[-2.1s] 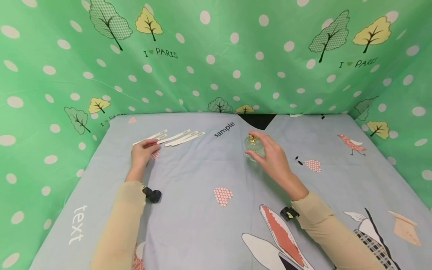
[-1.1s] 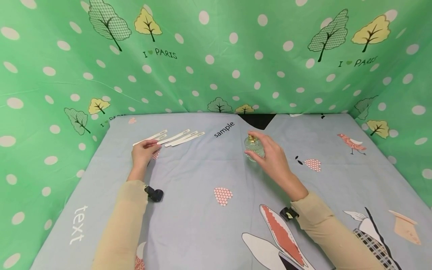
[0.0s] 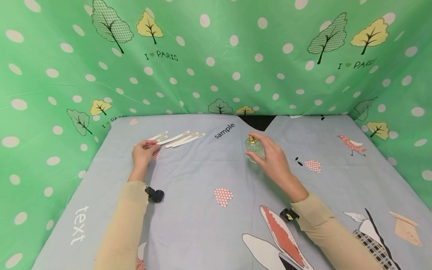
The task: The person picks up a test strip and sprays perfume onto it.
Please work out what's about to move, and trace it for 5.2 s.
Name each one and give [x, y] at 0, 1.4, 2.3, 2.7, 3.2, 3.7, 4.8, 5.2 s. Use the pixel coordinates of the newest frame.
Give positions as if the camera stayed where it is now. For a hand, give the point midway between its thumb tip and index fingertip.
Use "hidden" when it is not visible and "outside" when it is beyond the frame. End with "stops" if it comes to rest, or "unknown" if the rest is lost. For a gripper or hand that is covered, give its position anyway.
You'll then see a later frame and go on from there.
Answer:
round glass perfume bottle: [254, 148] [254, 148] [254, 148] [254, 148] [254, 148] [253, 147] [248, 150] [246, 151]
white paper test strip: [173, 137] [174, 136] [179, 136] [184, 135] [189, 135] [197, 136] [211, 142] [215, 142]
left hand: [154, 144] [154, 143] [159, 142] [163, 141] [167, 141] [173, 142] [187, 147] [191, 147]
right hand: [246, 144] [246, 144] [246, 144] [245, 143] [245, 143] [245, 143] [239, 146] [238, 148]

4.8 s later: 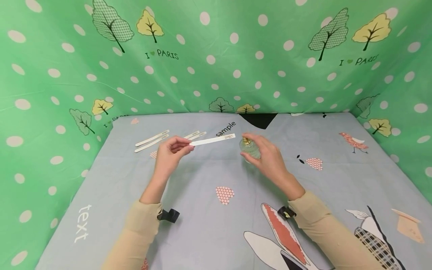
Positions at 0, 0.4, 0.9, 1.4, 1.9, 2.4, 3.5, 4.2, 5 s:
white paper test strip: [212, 140] [216, 141] [217, 142] [213, 142] [207, 141] [203, 140] [184, 139] [171, 137] [159, 143]
left hand: [188, 145] [192, 146] [192, 146] [189, 146] [184, 146] [179, 146] [160, 146] [148, 146] [139, 152]

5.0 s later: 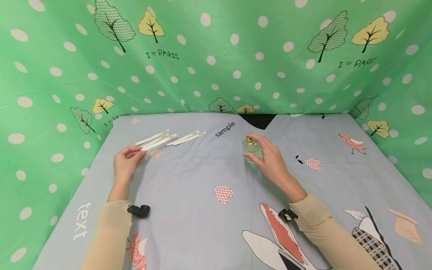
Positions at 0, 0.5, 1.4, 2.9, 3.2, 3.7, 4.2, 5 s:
white paper test strip: [183, 138] [183, 138] [183, 138] [183, 138] [184, 137] [182, 133] [190, 131] [208, 135]
left hand: [140, 151] [136, 153] [139, 146] [163, 144] [165, 145] [162, 141] [168, 139] [184, 142]

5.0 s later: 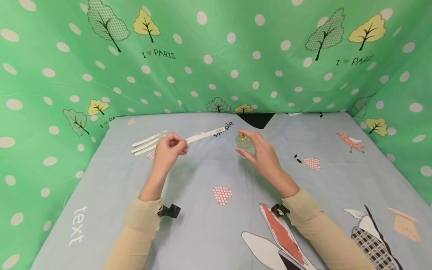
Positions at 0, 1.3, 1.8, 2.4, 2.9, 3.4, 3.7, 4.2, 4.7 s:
white paper test strip: [205, 135] [200, 136] [177, 135] [163, 144] [163, 149] stops
left hand: [181, 143] [176, 143] [154, 142] [142, 150] [139, 153] [147, 145] [161, 144] [168, 143] [172, 138]

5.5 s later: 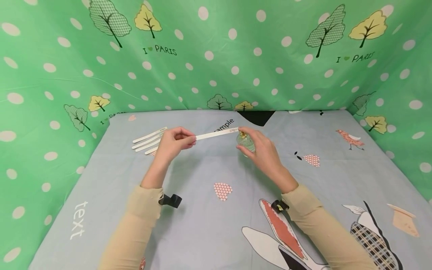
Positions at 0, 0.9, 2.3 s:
round glass perfume bottle: [246, 141] [258, 138] [263, 147]
white paper test strip: [217, 133] [188, 135] [173, 146]
left hand: [191, 137] [166, 141] [170, 126]
right hand: [236, 138] [254, 135] [291, 114]

